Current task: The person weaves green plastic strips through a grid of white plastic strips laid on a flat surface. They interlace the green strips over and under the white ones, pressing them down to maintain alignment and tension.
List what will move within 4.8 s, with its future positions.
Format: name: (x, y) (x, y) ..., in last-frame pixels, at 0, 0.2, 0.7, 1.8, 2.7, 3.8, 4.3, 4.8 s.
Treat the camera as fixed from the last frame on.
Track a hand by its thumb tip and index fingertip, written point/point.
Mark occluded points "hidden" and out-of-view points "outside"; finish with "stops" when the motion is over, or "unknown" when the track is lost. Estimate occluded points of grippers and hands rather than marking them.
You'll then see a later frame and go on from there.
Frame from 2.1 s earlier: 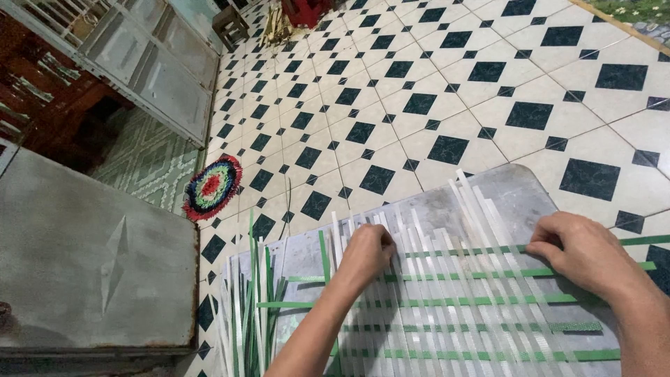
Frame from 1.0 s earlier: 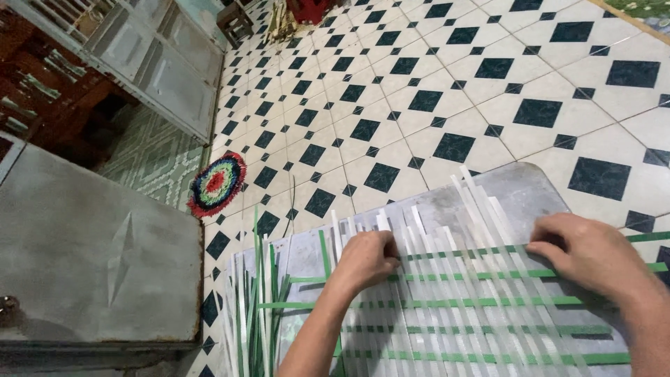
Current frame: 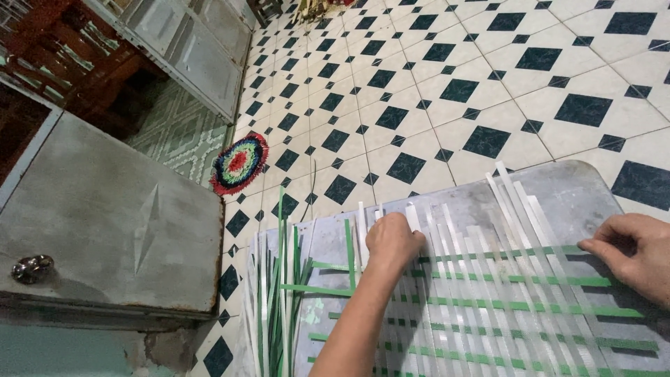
left hand: (413, 237)/(406, 242) (408, 237)/(408, 242) (412, 235)/(414, 235) (398, 246)/(405, 246) (402, 253)/(414, 249) (407, 266)/(415, 245) stops
right hand: (582, 242)/(600, 251) (580, 241)/(598, 247) (579, 245)/(595, 255) (569, 250)/(580, 255) (580, 256)/(594, 265) (579, 254)/(573, 251) (580, 256)/(578, 247) (576, 254)/(573, 250)

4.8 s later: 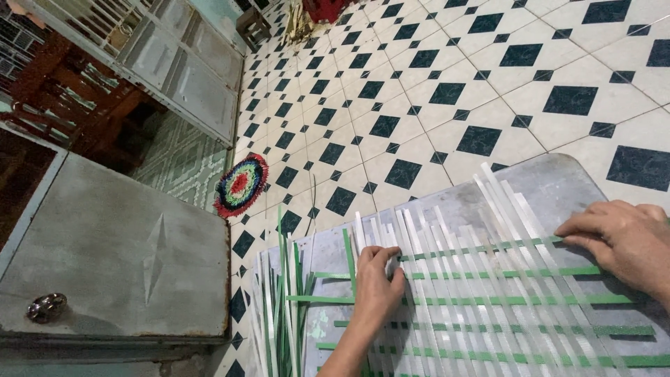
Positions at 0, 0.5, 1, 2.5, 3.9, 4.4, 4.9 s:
left hand: (398, 268)/(396, 248) (395, 265)/(393, 251) (400, 252)/(392, 256) (386, 255)/(397, 246) (379, 245)/(377, 235) (386, 236)/(381, 223) (380, 241)/(378, 237)

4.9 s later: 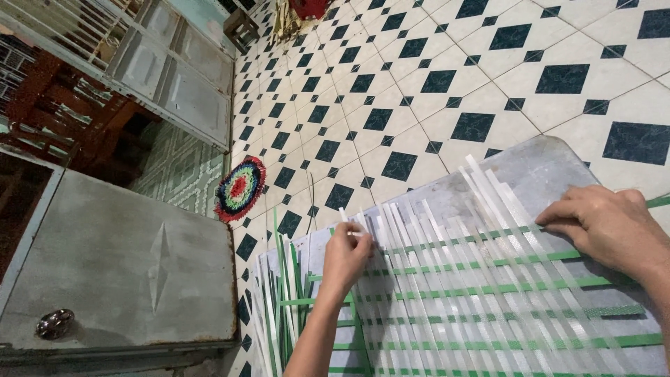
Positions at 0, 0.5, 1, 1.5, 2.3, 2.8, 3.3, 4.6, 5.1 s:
left hand: (368, 236)/(366, 231) (374, 261)/(385, 259) (378, 254)/(382, 255) (357, 258)/(370, 257) (360, 226)/(350, 218) (361, 229)/(353, 221) (344, 234)/(345, 227) (362, 242)/(361, 245) (373, 251)/(358, 240)
right hand: (548, 227)/(541, 224) (548, 222)/(544, 215) (565, 218)/(572, 219) (556, 222)/(569, 214) (556, 222)/(561, 221) (556, 225)/(561, 220) stops

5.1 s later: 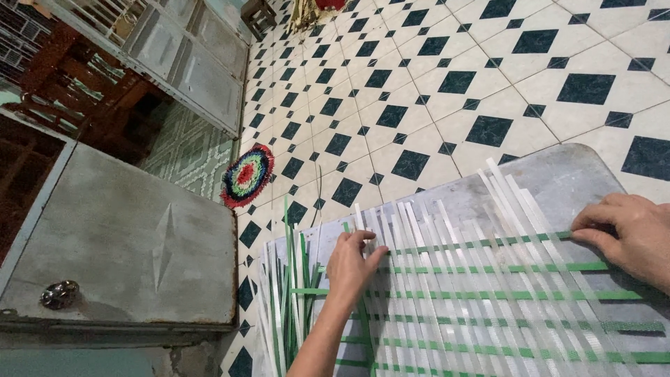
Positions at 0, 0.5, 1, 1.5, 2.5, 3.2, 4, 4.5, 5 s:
long green plastic strip: (502, 241) (502, 240) (503, 240) (491, 237) (485, 236) stops
long white plastic strip: (359, 220) (359, 220) (359, 220) (359, 220) (359, 220) (357, 231) (351, 234) (357, 269) (357, 270)
left hand: (387, 248)/(372, 237) (379, 255)/(378, 251) (372, 258)/(377, 257) (366, 262)/(371, 260) (359, 262)/(373, 255) (351, 238)/(368, 230) (347, 233)/(347, 231) (337, 250)/(336, 257) (340, 245)/(350, 238)
right hand: (576, 234)/(577, 231) (574, 235)/(574, 230) (572, 230)/(570, 230) (554, 229)/(551, 228) (563, 222)/(562, 217) (553, 227)/(553, 222) stops

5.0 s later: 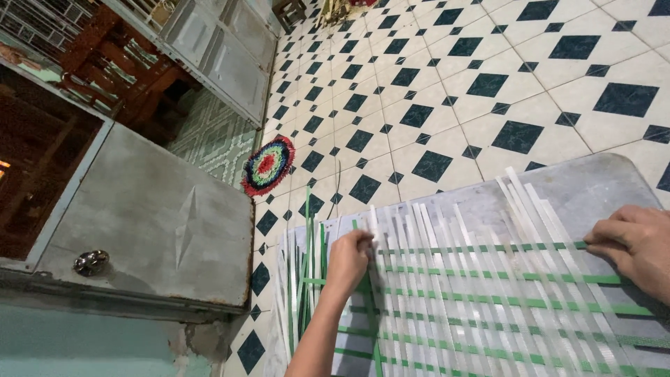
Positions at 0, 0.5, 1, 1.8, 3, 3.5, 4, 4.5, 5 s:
left hand: (364, 243)/(374, 237) (369, 258)/(378, 252) (371, 222)/(369, 212) (368, 224)/(369, 215) (359, 234)/(358, 229) (370, 238)/(357, 211) (376, 262)/(377, 259) (371, 265)/(372, 259) (356, 255)/(375, 254)
right hand: (590, 247)/(592, 240) (584, 242)/(586, 238) (588, 243)/(589, 238) (588, 245)/(591, 238) (590, 248)/(592, 243) (590, 246)/(586, 240) (607, 246)/(632, 227) (605, 240)/(625, 231) (608, 235)/(624, 228)

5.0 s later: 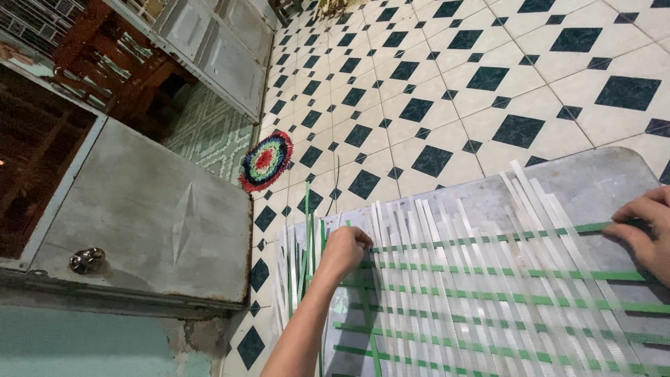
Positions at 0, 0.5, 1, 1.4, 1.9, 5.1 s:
long green plastic strip: (509, 237) (509, 235) (506, 238) (507, 238) (510, 238) (489, 236)
left hand: (353, 248)/(372, 248) (356, 238)/(365, 240) (370, 240)/(362, 245) (360, 244)/(358, 246) (368, 239)/(374, 234) (358, 256)/(358, 239)
right hand: (606, 226)/(622, 220) (610, 225)/(622, 222) (607, 227)/(621, 221) (608, 230)/(625, 225) (613, 227)/(627, 221) (601, 223)/(598, 217)

